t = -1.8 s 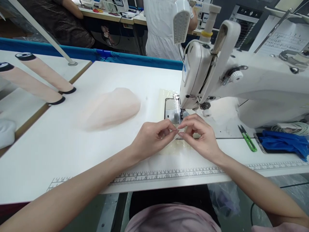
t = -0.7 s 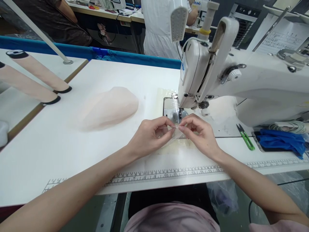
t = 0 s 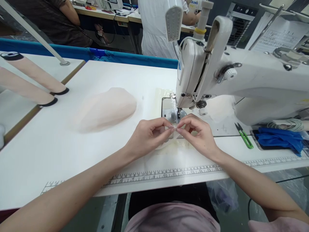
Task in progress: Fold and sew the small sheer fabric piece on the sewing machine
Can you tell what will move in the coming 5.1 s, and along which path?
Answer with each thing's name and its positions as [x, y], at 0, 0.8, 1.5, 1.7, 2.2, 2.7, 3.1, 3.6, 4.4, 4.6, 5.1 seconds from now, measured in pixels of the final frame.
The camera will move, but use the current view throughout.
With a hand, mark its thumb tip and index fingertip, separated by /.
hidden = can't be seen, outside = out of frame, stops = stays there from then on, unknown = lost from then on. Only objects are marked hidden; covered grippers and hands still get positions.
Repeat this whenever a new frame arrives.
small sheer pale pink fabric piece: [175, 132] [174, 132] [175, 131] [176, 132] [175, 134] [175, 132] [176, 133] [177, 132] [174, 128] [178, 127] [179, 126]
left hand: [174, 130]/[172, 134] [172, 130]/[171, 134] [173, 130]/[173, 125] [174, 131]/[176, 123] [176, 130]/[172, 130] [175, 128]/[169, 130] [176, 130]/[171, 132] [177, 124]/[176, 127] [175, 117]/[173, 119] [176, 121]/[176, 118] [178, 132]/[179, 120]
right hand: [178, 129]/[178, 129] [176, 133]/[176, 130] [177, 128]/[177, 129] [177, 129]/[177, 130] [177, 129]/[177, 130] [177, 129]/[178, 130] [178, 130]/[180, 132] [185, 129]/[183, 128] stops

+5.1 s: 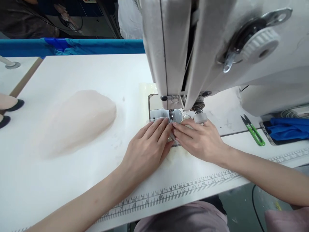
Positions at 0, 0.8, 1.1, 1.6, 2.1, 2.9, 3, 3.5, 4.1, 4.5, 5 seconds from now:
small sheer pale pink fabric piece: [173, 132] [173, 130] [172, 129] [172, 131] [172, 136] [171, 130] [173, 134] [169, 124] stops
left hand: [173, 140]/[172, 124] [173, 139]/[174, 123] [173, 138]/[173, 123] [172, 142]/[173, 128] [158, 141]/[163, 150] [174, 134]/[168, 140] [174, 140]/[170, 139] [171, 146]/[179, 137] [168, 134]/[176, 124] [167, 137]/[176, 127] [166, 138]/[177, 128]
right hand: [180, 133]/[176, 131] [180, 132]/[177, 130] [179, 132]/[177, 129] [183, 128]/[177, 126] [182, 144]/[178, 135] [181, 127]/[179, 127] [182, 131]/[181, 134] [184, 133]/[181, 138] [185, 122]/[178, 126] [184, 125]/[175, 125] [184, 126]/[176, 125]

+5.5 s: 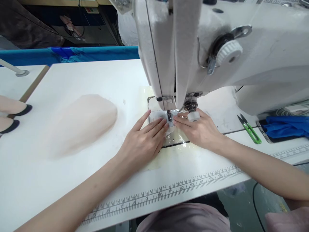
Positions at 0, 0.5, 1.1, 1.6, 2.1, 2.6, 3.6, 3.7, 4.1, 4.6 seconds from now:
small sheer pale pink fabric piece: [169, 122] [169, 123] [168, 123] [168, 125] [169, 124] [171, 127] [172, 124] [172, 123] [171, 124] [170, 129]
left hand: [165, 136]/[172, 126] [165, 134]/[173, 125] [169, 136]/[171, 121] [157, 130]/[166, 124] [154, 128]/[169, 123] [159, 135]/[172, 125] [159, 135]/[174, 125] [159, 135]/[174, 125] [162, 138]/[174, 129] [164, 127]/[170, 126]
right hand: [183, 123]/[176, 123] [183, 123]/[176, 123] [184, 122]/[176, 122] [180, 132]/[172, 136] [174, 135]/[173, 130] [179, 126]/[176, 120] [179, 126]/[175, 122] [180, 127]/[175, 126] [185, 131]/[175, 132] [184, 132]/[172, 127]

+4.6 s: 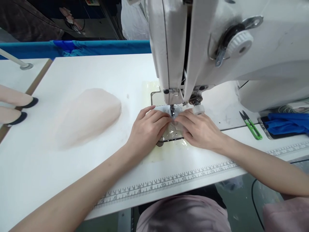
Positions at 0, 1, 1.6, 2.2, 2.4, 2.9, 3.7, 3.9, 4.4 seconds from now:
small sheer pale pink fabric piece: [173, 123] [173, 124] [173, 119] [173, 118] [173, 118] [173, 117] [174, 139] [178, 147] [178, 151]
left hand: [168, 121]/[173, 120] [171, 129]/[176, 126] [170, 134]/[176, 125] [171, 131]/[175, 120] [172, 130]/[174, 117] [171, 125]/[173, 112] [172, 134]/[178, 127] [167, 135]/[166, 140] [166, 126]/[163, 138]
right hand: [186, 126]/[175, 121] [180, 129]/[178, 130] [182, 127]/[178, 130] [182, 123]/[177, 124] [180, 125]/[176, 124] [179, 125]/[177, 120] [183, 140]/[177, 141] [190, 151]/[181, 138] [184, 141]/[183, 138]

